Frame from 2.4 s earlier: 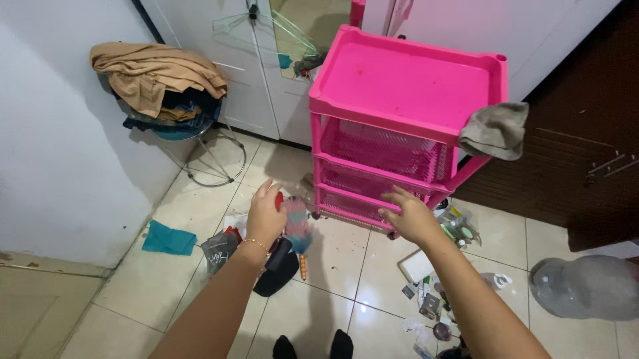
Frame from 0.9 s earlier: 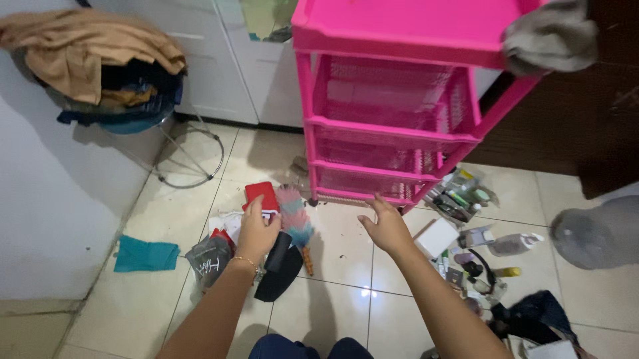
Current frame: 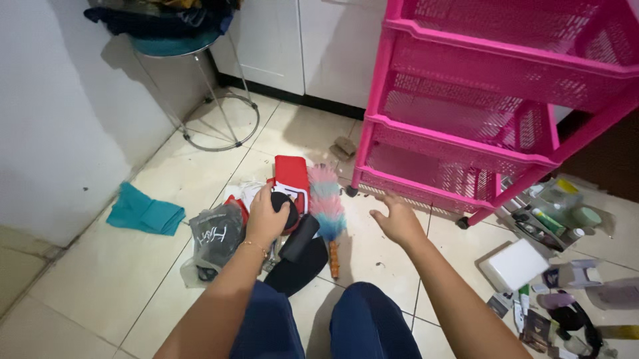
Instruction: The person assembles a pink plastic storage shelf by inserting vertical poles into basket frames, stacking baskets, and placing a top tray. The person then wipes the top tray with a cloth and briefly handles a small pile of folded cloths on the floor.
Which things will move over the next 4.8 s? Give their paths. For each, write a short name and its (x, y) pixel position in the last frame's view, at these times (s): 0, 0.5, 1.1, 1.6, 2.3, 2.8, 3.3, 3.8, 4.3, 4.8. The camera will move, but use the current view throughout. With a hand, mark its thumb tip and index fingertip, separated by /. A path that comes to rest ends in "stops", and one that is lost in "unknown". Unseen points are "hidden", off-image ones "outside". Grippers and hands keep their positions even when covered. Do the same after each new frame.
black oval case with red zipper: (286, 209) (286, 209) (286, 209) (286, 209) (286, 195) (283, 182) (290, 187) (298, 186) (269, 220) (278, 219)
left hand: (286, 203)/(271, 182) (263, 203)/(244, 183) (266, 203)/(248, 186) (265, 201)/(247, 186) (276, 211)/(260, 205) (286, 193)/(283, 190) (304, 207)/(305, 191) (278, 201)/(279, 204) (261, 203)/(241, 199) (270, 205)/(260, 204)
right hand: (372, 213)/(378, 197) (340, 202)/(343, 187) (300, 226)/(304, 213) (297, 217)/(305, 209) (289, 203)/(298, 203) (305, 190)/(318, 171) (327, 178)/(325, 170) (327, 181)/(326, 176) (288, 218)/(300, 209) (298, 200)/(300, 205)

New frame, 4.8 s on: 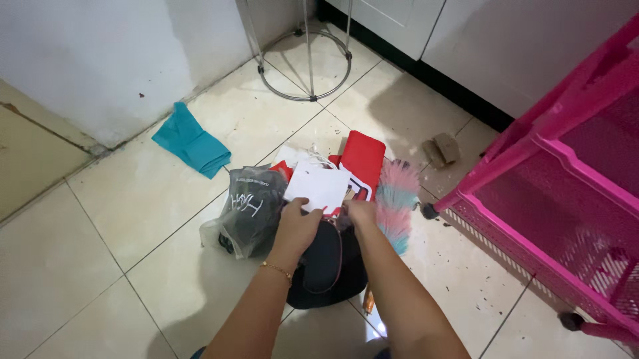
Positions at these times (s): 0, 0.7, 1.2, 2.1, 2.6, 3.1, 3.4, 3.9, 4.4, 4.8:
small white paper bag with string handles: (318, 187) (363, 191) (401, 214) (422, 220) (396, 234) (333, 208) (334, 204) (322, 199) (338, 223) (380, 267)
folded red cloth bags with white logo: (361, 165) (361, 165) (361, 165) (361, 165) (361, 165) (361, 165) (361, 165) (356, 163) (425, 137) (433, 200)
left hand: (317, 211)/(305, 201) (344, 202)/(325, 205) (359, 220)/(364, 217) (370, 225)/(344, 195) (362, 214)/(367, 205) (310, 195)/(299, 186) (291, 198)/(263, 164) (282, 198)/(291, 193) (321, 193)/(316, 207) (363, 212)/(357, 216)
right hand: (344, 202)/(344, 207) (361, 229)/(362, 228) (367, 230)/(375, 200) (408, 225)/(422, 210) (407, 233)/(425, 220) (366, 214)/(367, 209) (354, 206)/(351, 205) (353, 197)/(355, 195) (405, 179)/(409, 174) (405, 222)/(431, 204)

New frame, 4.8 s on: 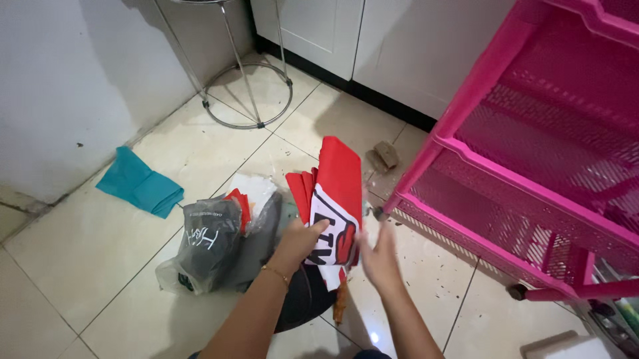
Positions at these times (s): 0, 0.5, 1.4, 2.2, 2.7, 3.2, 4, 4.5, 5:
small white paper bag with string handles: (332, 276) (324, 297) (320, 280) (319, 280) (319, 280) (318, 277) (317, 273) (298, 266) (277, 258)
folded red cloth bags with white logo: (332, 204) (333, 227) (347, 215) (335, 208) (331, 210) (328, 209) (332, 206) (342, 187) (258, 190)
left hand: (325, 223)/(321, 228) (317, 236)/(320, 228) (326, 235)/(327, 225) (308, 206)/(305, 218) (317, 217)/(316, 219) (310, 216)/(306, 216) (303, 210)/(304, 206) (295, 200)/(298, 201) (245, 198)/(245, 189)
right hand: (365, 226)/(387, 204) (374, 179)/(387, 164) (364, 195)/(377, 187) (364, 205)/(359, 202) (362, 208)/(371, 190) (350, 219)/(359, 191) (342, 218)/(352, 202) (356, 200)/(369, 181) (325, 240)/(337, 243)

